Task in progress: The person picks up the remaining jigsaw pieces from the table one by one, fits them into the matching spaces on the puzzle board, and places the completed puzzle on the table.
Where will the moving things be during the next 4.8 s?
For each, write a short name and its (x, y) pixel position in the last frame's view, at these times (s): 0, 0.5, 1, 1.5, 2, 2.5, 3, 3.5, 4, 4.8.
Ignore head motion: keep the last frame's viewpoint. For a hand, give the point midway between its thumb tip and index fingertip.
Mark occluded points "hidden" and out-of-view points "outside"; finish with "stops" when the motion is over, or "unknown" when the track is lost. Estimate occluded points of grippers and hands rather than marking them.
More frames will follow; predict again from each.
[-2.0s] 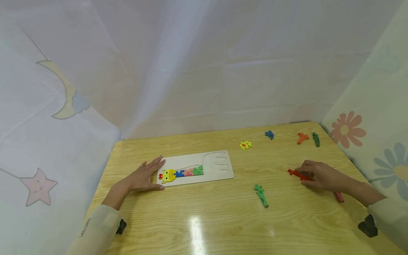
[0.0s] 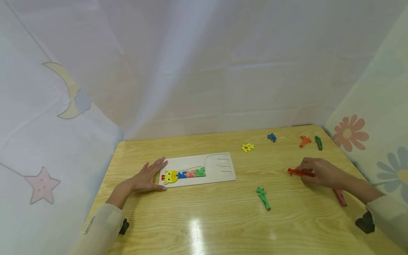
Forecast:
long red puzzle piece: (303, 174) (295, 167) (287, 163) (281, 161) (270, 158) (261, 157) (254, 155) (248, 153) (242, 152) (230, 154)
right hand: (304, 176) (295, 171) (288, 167) (282, 164) (273, 161) (262, 159) (257, 158) (250, 156) (243, 155) (232, 157)

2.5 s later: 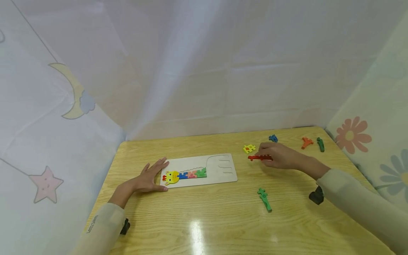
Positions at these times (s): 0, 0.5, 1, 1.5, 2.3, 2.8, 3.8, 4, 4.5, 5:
long red puzzle piece: (262, 158) (255, 156) (249, 154) (243, 153) (231, 155) (225, 154) (214, 154) (211, 155) (207, 157) (203, 157)
right hand: (264, 161) (258, 159) (251, 157) (244, 157) (233, 158) (227, 157) (215, 159) (213, 159) (208, 160) (204, 161)

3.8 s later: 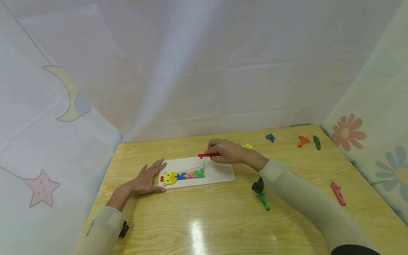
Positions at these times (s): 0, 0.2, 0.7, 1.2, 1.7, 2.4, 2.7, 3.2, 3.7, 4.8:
long red puzzle piece: (210, 154) (208, 155) (204, 157) (199, 158) (195, 160) (192, 163) (191, 165) (190, 167) stops
right hand: (212, 159) (210, 159) (205, 160) (201, 161) (196, 163) (193, 166) (191, 169) (190, 171) stops

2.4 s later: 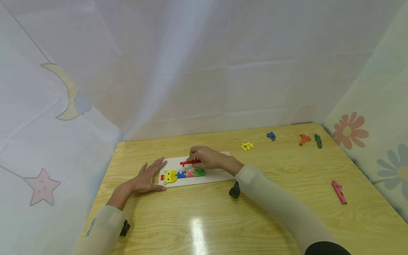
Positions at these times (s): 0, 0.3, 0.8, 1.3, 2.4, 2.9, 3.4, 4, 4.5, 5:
right hand: (193, 165) (191, 168) (190, 170) (189, 172) (190, 172) (192, 171) (196, 169) (204, 166) (214, 162) (224, 160)

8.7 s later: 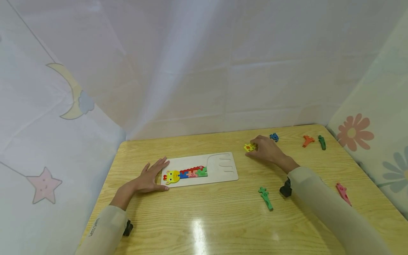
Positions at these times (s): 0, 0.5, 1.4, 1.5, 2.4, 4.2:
yellow puzzle piece with orange spot: (250, 147) (250, 147) (249, 147) (249, 147) (246, 150) (232, 158)
right hand: (253, 149) (253, 149) (253, 149) (253, 149) (250, 151) (235, 159)

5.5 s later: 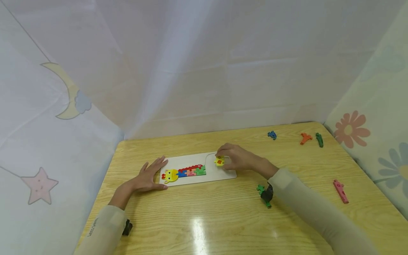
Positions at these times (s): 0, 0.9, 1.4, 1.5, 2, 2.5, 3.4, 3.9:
yellow puzzle piece with orange spot: (220, 161) (213, 164) (212, 166) (211, 166) (210, 168) stops
right hand: (224, 163) (217, 166) (214, 168) (214, 168) (213, 169) (213, 171) stops

